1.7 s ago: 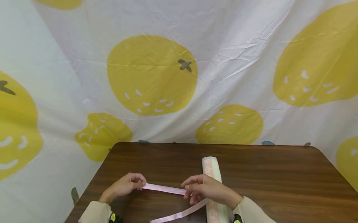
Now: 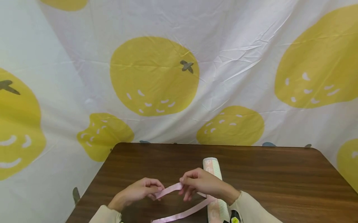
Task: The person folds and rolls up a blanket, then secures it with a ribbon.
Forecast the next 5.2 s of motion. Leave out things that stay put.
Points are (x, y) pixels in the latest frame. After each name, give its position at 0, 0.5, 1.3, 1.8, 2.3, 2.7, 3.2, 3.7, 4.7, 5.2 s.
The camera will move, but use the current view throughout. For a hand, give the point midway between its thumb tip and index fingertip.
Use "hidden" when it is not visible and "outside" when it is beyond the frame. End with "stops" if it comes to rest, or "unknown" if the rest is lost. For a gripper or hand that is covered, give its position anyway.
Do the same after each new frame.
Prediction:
pink satin ribbon: (200, 204) (204, 202) (214, 193) (216, 194) stops
left hand: (166, 186) (182, 190) (197, 202) (193, 202) (185, 197) (182, 197) (181, 196) (182, 196) (203, 181) (215, 183)
right hand: (182, 180) (201, 183) (237, 187) (251, 186) (259, 198) (266, 206) (266, 207) (267, 208) (233, 188) (221, 188)

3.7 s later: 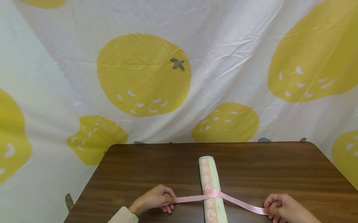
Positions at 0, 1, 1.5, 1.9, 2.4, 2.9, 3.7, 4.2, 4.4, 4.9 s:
left hand: (179, 197) (200, 181) (211, 183) (212, 183) (212, 185) stops
right hand: (264, 205) (229, 187) (217, 187) (216, 191) stops

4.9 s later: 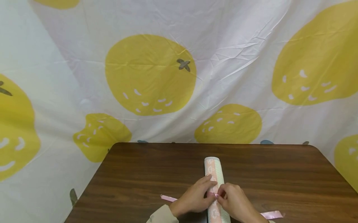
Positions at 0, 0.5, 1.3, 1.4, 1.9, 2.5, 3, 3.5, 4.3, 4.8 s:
left hand: (216, 185) (217, 186) (217, 186) (217, 186) (217, 186) (217, 185) (212, 185) (208, 190) (205, 194) (204, 193)
right hand: (218, 193) (218, 190) (217, 190) (218, 191) (222, 191) (225, 189) (230, 183) (230, 181) (240, 187) (243, 188)

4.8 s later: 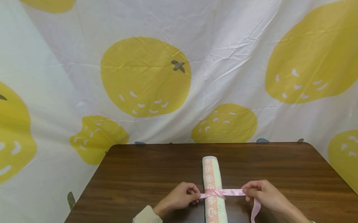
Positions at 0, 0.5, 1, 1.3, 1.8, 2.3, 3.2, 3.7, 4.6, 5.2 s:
left hand: (201, 192) (199, 190) (195, 190) (193, 192) (192, 193) (194, 191) (204, 192) (207, 185) stops
right hand: (240, 187) (242, 188) (244, 191) (244, 192) (244, 193) (244, 194) (244, 194) (244, 194) (242, 191) (233, 174)

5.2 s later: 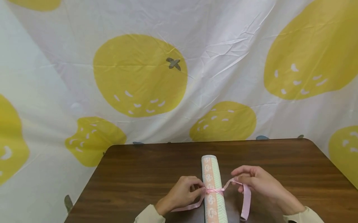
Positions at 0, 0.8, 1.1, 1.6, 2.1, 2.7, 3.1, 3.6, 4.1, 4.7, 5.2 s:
pink satin ribbon: (216, 190) (209, 187) (206, 189) (207, 188) (207, 187) (204, 185) (205, 184) (206, 184) (205, 183) (203, 188) (208, 188)
left hand: (205, 185) (205, 186) (204, 185) (205, 183) (206, 182) (204, 175) (201, 161) (204, 165) (197, 175) (199, 196) (216, 212)
right hand: (232, 173) (203, 158) (198, 160) (205, 172) (208, 185) (205, 183) (205, 183) (205, 183) (206, 181) (207, 179) (207, 178)

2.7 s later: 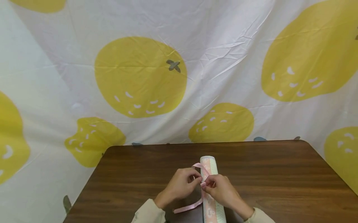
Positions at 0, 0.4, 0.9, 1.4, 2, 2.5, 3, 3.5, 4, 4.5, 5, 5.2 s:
pink satin ribbon: (203, 185) (204, 184) (204, 184) (204, 183) (202, 188) (207, 188) (207, 194) stops
left hand: (202, 175) (200, 161) (202, 166) (195, 176) (198, 196) (215, 211) (231, 220) (209, 190) (209, 176) (207, 176) (207, 177) (207, 179)
right hand: (203, 183) (203, 183) (203, 183) (205, 181) (206, 179) (206, 178) (206, 179) (207, 180) (206, 182) (213, 179) (211, 196) (213, 194)

